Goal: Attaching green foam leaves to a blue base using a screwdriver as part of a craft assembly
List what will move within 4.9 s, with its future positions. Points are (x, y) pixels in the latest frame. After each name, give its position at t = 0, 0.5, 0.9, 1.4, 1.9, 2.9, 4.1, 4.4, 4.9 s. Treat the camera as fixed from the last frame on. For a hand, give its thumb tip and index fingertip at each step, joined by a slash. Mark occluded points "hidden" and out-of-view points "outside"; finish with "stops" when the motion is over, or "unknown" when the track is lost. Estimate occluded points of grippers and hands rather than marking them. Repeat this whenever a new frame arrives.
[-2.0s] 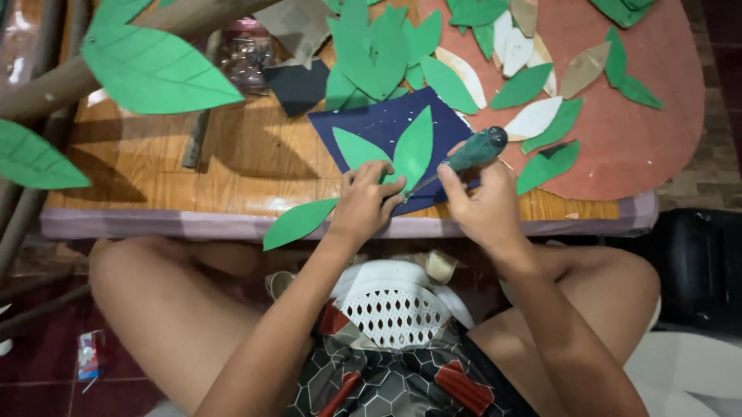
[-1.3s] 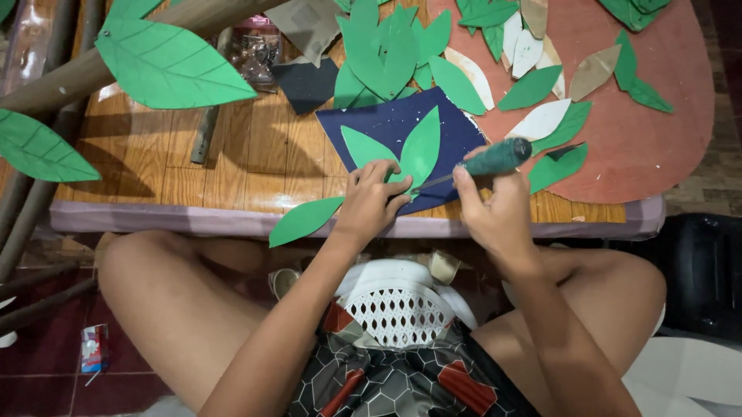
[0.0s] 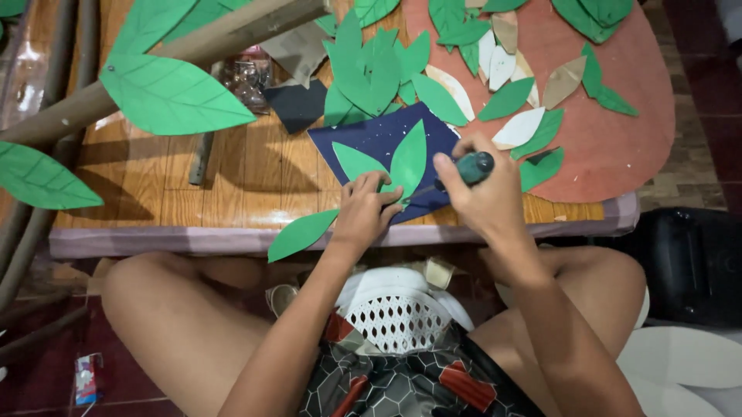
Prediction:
green-handled screwdriver: (464, 173) (473, 167) (465, 178) (466, 171) (456, 158) (408, 196) (417, 190) (430, 177) (429, 194)
right hand: (438, 160)/(454, 161) (447, 165)/(466, 162) (453, 175)/(482, 157) (471, 183)/(470, 166) (442, 170)/(443, 168) (403, 176)/(425, 154) (416, 169)/(438, 145) (410, 192)/(426, 146) (441, 208)/(405, 191)

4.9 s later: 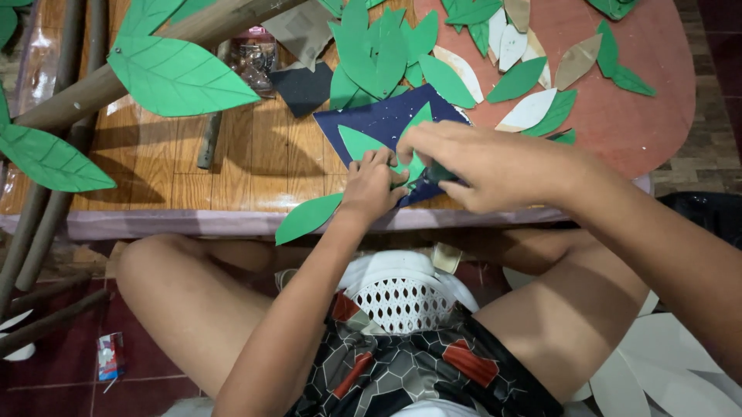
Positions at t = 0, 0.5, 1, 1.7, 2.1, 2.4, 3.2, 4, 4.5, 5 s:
green-handled screwdriver: (434, 171) (429, 163) (426, 160) (420, 153) (417, 149) (414, 146) (426, 151) (422, 149) (422, 157) (430, 156)
left hand: (406, 192)/(402, 185) (406, 190)/(402, 186) (407, 191)/(401, 185) (404, 190)/(397, 164) (404, 194)/(407, 187) (406, 194)/(405, 188) (405, 190)/(400, 175) (402, 184)/(401, 173) (399, 186)/(399, 175) (405, 188)/(402, 180)
right hand: (446, 185)/(409, 169) (432, 180)/(410, 148) (418, 182)/(423, 139) (380, 167)/(390, 149) (397, 155)/(411, 131) (408, 155)/(435, 127) (426, 155)/(437, 125) (419, 161)/(410, 119) (439, 161)/(428, 134) (429, 172)/(435, 140)

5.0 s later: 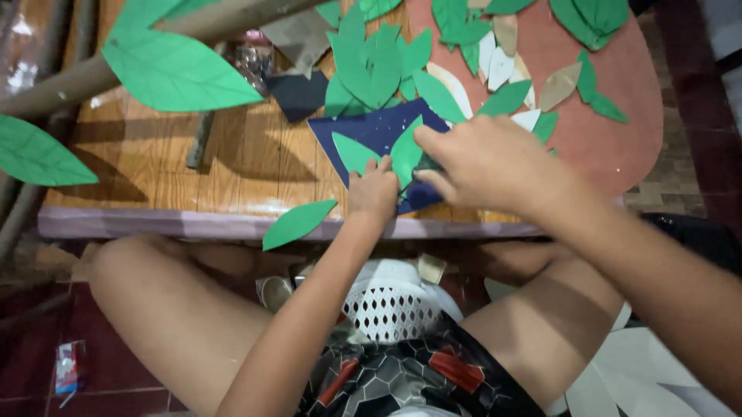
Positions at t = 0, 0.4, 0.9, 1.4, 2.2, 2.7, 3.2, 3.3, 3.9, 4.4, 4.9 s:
green-handled screwdriver: (425, 166) (416, 172) (408, 182) (413, 176) (417, 180) (419, 182) (493, 135) (482, 134) (463, 153) (459, 164) (495, 146)
joined pair of green foam leaves: (386, 155) (384, 156) (379, 152) (386, 154) (381, 154) (387, 155) (391, 159) (392, 154) (423, 143) (430, 153) (387, 161)
left hand: (394, 197)/(391, 189) (393, 194)/(391, 184) (395, 192)/(389, 186) (395, 193)/(393, 189) (396, 190)/(392, 187) (396, 188)/(393, 193) (393, 208)/(397, 185) (395, 208)/(399, 191) (410, 165)/(410, 149) (407, 152)/(416, 149) (395, 204)/(399, 183)
right hand: (423, 181)/(430, 150) (425, 180)/(425, 157) (412, 189)/(412, 165) (427, 181)/(427, 163) (421, 183)/(414, 169) (445, 179)/(434, 170) (527, 119)/(532, 149) (514, 136)/(506, 152) (478, 168)/(481, 173) (462, 182)/(474, 173) (523, 157)/(523, 140)

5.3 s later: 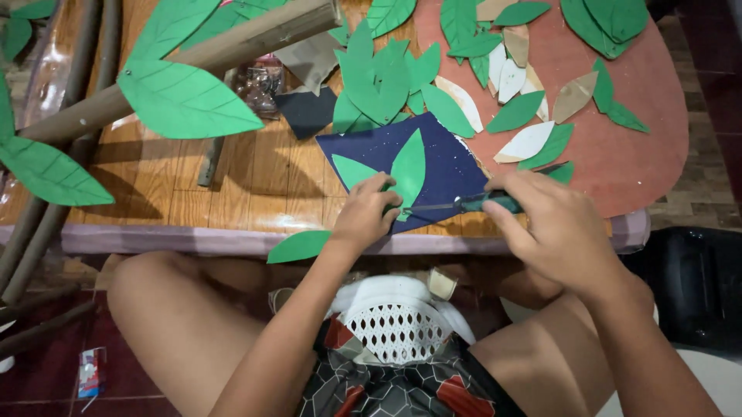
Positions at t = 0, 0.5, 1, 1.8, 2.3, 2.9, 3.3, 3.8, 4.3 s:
green-handled screwdriver: (466, 203) (456, 214) (444, 215) (417, 220) (424, 216) (421, 229) (399, 220) (394, 211) (412, 225)
right hand: (492, 207)/(491, 193) (476, 209)/(477, 196) (472, 209)/(476, 197) (460, 214)/(464, 200) (464, 209)/(472, 197) (419, 222)/(425, 198) (415, 211)/(427, 190) (418, 197)/(454, 177) (438, 217)/(430, 177)

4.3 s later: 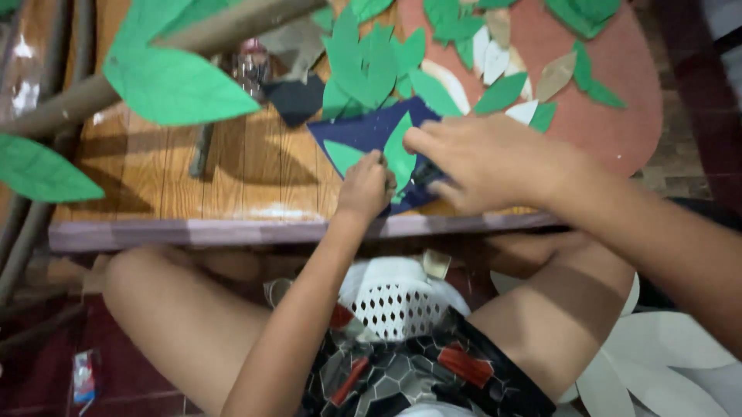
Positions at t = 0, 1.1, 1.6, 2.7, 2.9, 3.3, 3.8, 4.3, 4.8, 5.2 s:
green-handled screwdriver: (424, 174) (466, 154) (459, 148) (454, 153) (433, 154) stops
joined pair of green foam leaves: (379, 154) (380, 155) (389, 153) (372, 140) (366, 143) (365, 139) (384, 146) (395, 152) (406, 158) (406, 163)
left hand: (390, 191)/(390, 188) (391, 199)/(391, 189) (394, 207)/(395, 193) (386, 199)/(382, 173) (372, 164)/(326, 145) (367, 173)/(355, 152) (373, 184)/(336, 163) (375, 189)/(369, 185) (394, 201)/(374, 175) (383, 208)/(378, 192)
right hand: (433, 192)/(424, 153) (483, 137)/(485, 140) (457, 162)/(474, 161) (445, 173)/(470, 155) (429, 181)/(442, 169) (375, 181)/(388, 158) (385, 194)/(396, 177) (405, 184)/(409, 193) (402, 201)/(412, 180) (403, 204)/(407, 182)

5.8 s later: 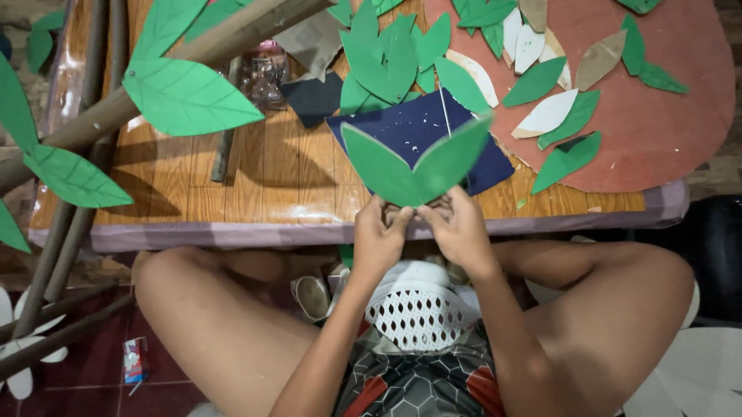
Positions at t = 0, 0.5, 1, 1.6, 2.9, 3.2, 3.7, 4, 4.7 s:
joined pair of green foam leaves: (415, 170) (385, 158) (372, 166) (403, 167) (380, 61) stops
single green foam leaf: (566, 162) (566, 162) (566, 162) (566, 162) (573, 158) (573, 162) (577, 140) (401, 205) (392, 199)
left hand: (405, 211)/(403, 201) (406, 208)/(405, 189) (400, 241)/(405, 231) (396, 223)/(393, 215) (380, 211)/(351, 178) (394, 216)/(370, 179) (425, 231)/(427, 207) (417, 227)/(416, 215) (406, 217)/(407, 212)
right hand: (425, 210)/(428, 188) (426, 205)/(424, 196) (446, 204)/(434, 196) (445, 189)/(451, 184) (535, 177)/(549, 181) (544, 192)/(569, 186) (538, 192)/(554, 191) (434, 227)/(441, 213) (547, 145)/(580, 141)

